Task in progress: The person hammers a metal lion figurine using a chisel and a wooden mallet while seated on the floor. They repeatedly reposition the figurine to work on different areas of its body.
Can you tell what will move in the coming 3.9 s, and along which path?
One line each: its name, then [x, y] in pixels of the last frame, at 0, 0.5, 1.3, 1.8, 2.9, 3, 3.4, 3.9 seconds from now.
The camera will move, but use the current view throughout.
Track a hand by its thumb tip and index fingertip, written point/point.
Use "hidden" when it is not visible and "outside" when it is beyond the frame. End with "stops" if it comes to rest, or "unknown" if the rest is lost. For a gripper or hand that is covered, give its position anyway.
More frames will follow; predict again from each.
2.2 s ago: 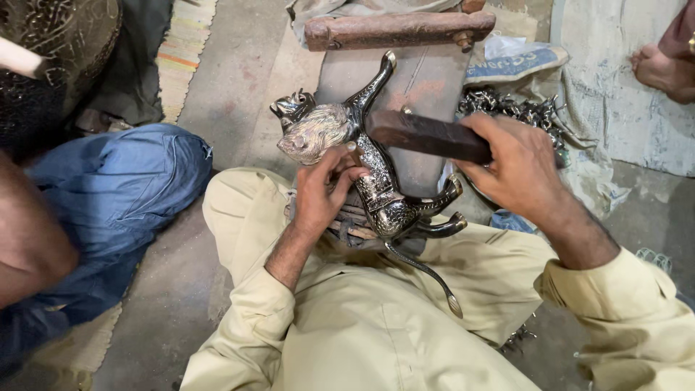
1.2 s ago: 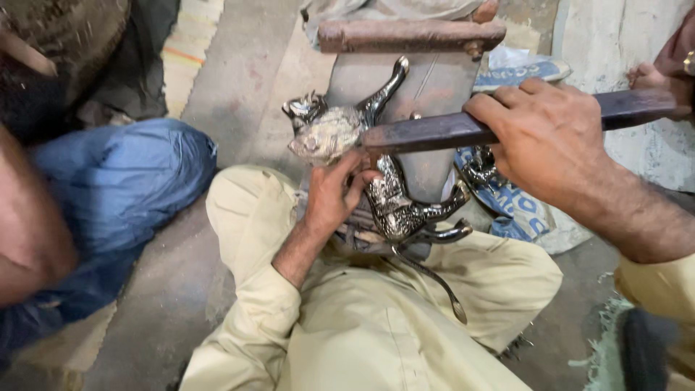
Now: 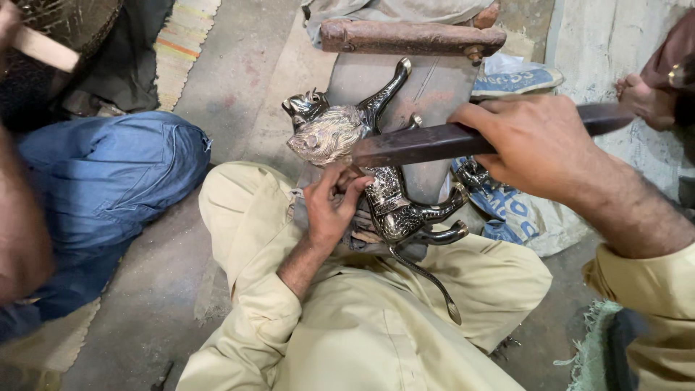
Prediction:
dark flat wooden mallet: [494, 135] [492, 90] [491, 97] [451, 76] [457, 98] [480, 90] [485, 95] [473, 85]
small metal chisel: [354, 167] [350, 165] [352, 162] [349, 159] [347, 174] [351, 174] [349, 174] [342, 176]
left hand: [365, 177]/[354, 160] [365, 172]/[350, 156] [363, 173]/[352, 156] [363, 170]/[350, 155] [363, 179]/[352, 177] stops
right hand: [480, 156]/[460, 119] [452, 100]/[432, 87] [471, 111]/[453, 94] [461, 111]/[440, 71] [440, 107]/[411, 91] [440, 109]/[412, 96] [444, 115]/[421, 101] [439, 99]/[413, 86]

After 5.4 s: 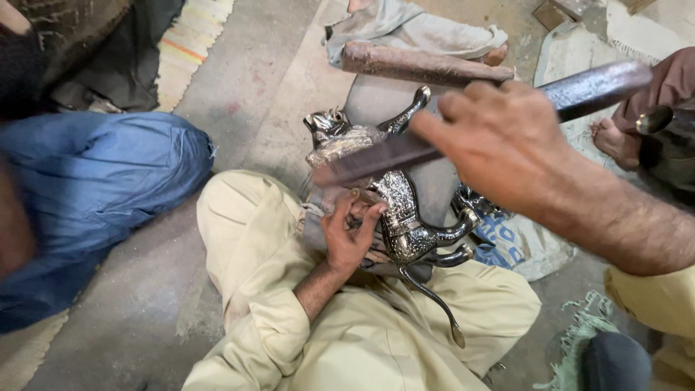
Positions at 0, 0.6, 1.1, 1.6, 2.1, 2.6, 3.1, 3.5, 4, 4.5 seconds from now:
dark flat wooden mallet: [483, 125] [493, 213] [501, 238] [532, 209] [530, 209] [534, 206] [511, 207] [531, 187] [511, 181] [530, 183]
small metal chisel: [364, 195] [362, 194] [400, 206] [393, 206] [392, 204] [396, 206] [380, 204] stops
left hand: [379, 202]/[365, 194] [373, 206]/[366, 188] [391, 210]/[405, 196] [387, 207]/[396, 196] [385, 212]/[395, 201] [384, 208]/[395, 193] [378, 214]/[380, 196] [378, 214]/[378, 197] stops
right hand: [458, 135]/[434, 118] [490, 235]/[495, 212] [492, 267]/[499, 247] [524, 222]/[515, 186] [516, 227]/[504, 188] [531, 215]/[530, 187] [507, 226]/[503, 193] [504, 190]/[490, 170] [508, 192]/[490, 167] [503, 189]/[492, 169]

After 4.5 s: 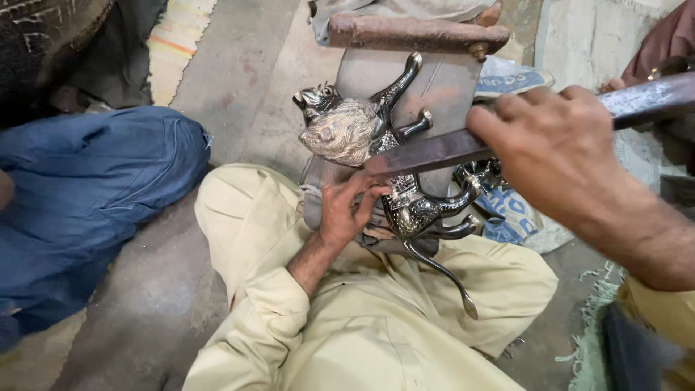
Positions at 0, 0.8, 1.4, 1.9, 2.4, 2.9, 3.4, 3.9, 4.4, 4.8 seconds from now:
dark flat wooden mallet: [527, 130] [510, 146] [516, 142] [513, 134] [532, 142] [523, 153] [523, 150] [544, 151] [547, 165] [496, 205]
small metal chisel: [378, 179] [388, 180] [386, 182] [389, 179] [390, 175] [398, 179] [396, 176] [393, 178] [393, 182] [389, 183]
left hand: [374, 189]/[377, 174] [381, 189]/[384, 177] [375, 187]/[383, 178] [377, 187]/[384, 173] [377, 188]/[385, 173] [396, 188]/[395, 169] [385, 187]/[390, 174] [391, 187]/[391, 176] [384, 190]/[388, 171] [388, 194]/[391, 174]
right hand: [499, 141]/[485, 122] [504, 167]/[497, 129] [512, 154]/[499, 130] [517, 151]/[507, 131] [521, 146]/[511, 136] [512, 163]/[515, 137] [523, 153]/[513, 138] [515, 162]/[514, 137] [532, 172]/[518, 153] [480, 228]/[487, 213]

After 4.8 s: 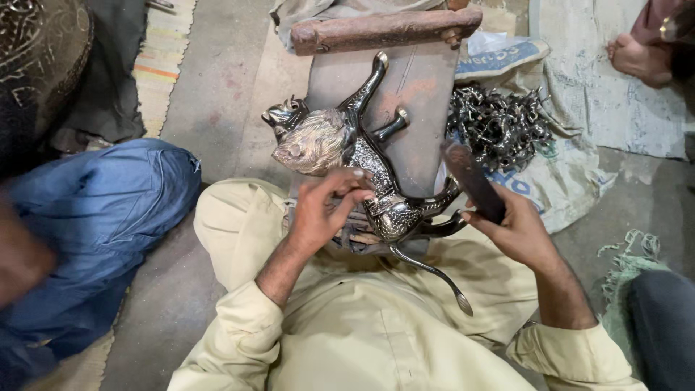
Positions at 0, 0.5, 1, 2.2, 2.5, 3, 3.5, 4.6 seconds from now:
dark flat wooden mallet: [478, 189] [500, 155] [475, 185] [469, 128] [498, 145] [482, 150] [477, 128] [462, 118]
right hand: [463, 215]/[470, 197] [490, 170]/[480, 147] [459, 207]/[465, 187] [477, 149]/[476, 127] [481, 151]/[479, 128] [479, 162]/[472, 138] [474, 136]/[472, 114] [477, 127]/[480, 105]

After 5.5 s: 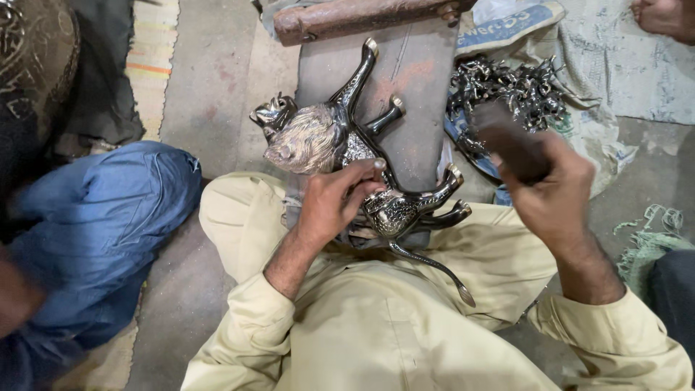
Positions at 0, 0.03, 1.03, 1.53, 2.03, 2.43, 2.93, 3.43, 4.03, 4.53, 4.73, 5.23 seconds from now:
dark flat wooden mallet: [515, 147] [539, 136] [485, 191] [498, 169] [523, 148] [545, 158] [484, 180] [513, 174] [512, 176] [516, 166] [518, 170] [474, 123]
small metal chisel: [378, 171] [379, 170] [396, 169] [399, 167] [403, 167] [403, 168] [387, 178] [390, 175] [391, 176] [389, 177] [379, 171] [355, 175]
left hand: [376, 184]/[377, 162] [376, 183]/[377, 162] [380, 182]/[397, 160] [385, 181]/[397, 159] [381, 178]/[400, 157] [393, 182]/[402, 157] [371, 186]/[388, 166] [368, 184]/[388, 162] [368, 186]/[391, 167] [372, 183]/[388, 162] [370, 180]/[376, 160] [366, 181]/[355, 164]
right hand: [498, 164]/[509, 150] [501, 154]/[511, 145] [476, 211]/[488, 199] [507, 173]/[507, 150] [512, 172]/[516, 155] [515, 169]/[529, 155] [489, 201]/[496, 175] [510, 174]/[509, 156] [512, 177]/[513, 154] [511, 174]/[530, 153] [515, 185]/[511, 156] [473, 134]/[473, 106]

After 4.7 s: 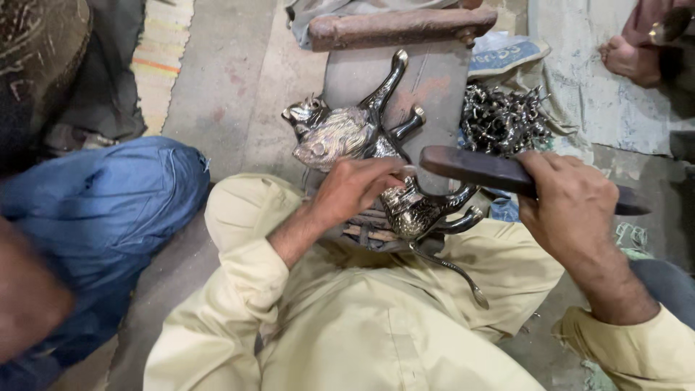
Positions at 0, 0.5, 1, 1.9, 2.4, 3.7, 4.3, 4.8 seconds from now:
dark flat wooden mallet: [527, 179] [504, 131] [522, 115] [520, 121] [503, 110] [490, 98] [515, 137] [481, 257]
small metal chisel: [403, 173] [376, 176] [369, 178] [372, 178] [365, 169] [366, 169] [345, 167] [341, 163]
left hand: [391, 181]/[403, 162] [386, 183]/[378, 166] [384, 179]/[374, 170] [382, 178]/[377, 168] [379, 174]/[366, 155] [377, 174]/[369, 164] [363, 179]/[353, 166] [354, 177]/[346, 153]
right hand: [522, 192]/[521, 166] [502, 141]/[506, 116] [496, 124]/[485, 106] [500, 126]/[486, 109] [497, 124]/[478, 89] [476, 107]/[463, 89] [513, 154]/[515, 136] [458, 253]/[464, 255]

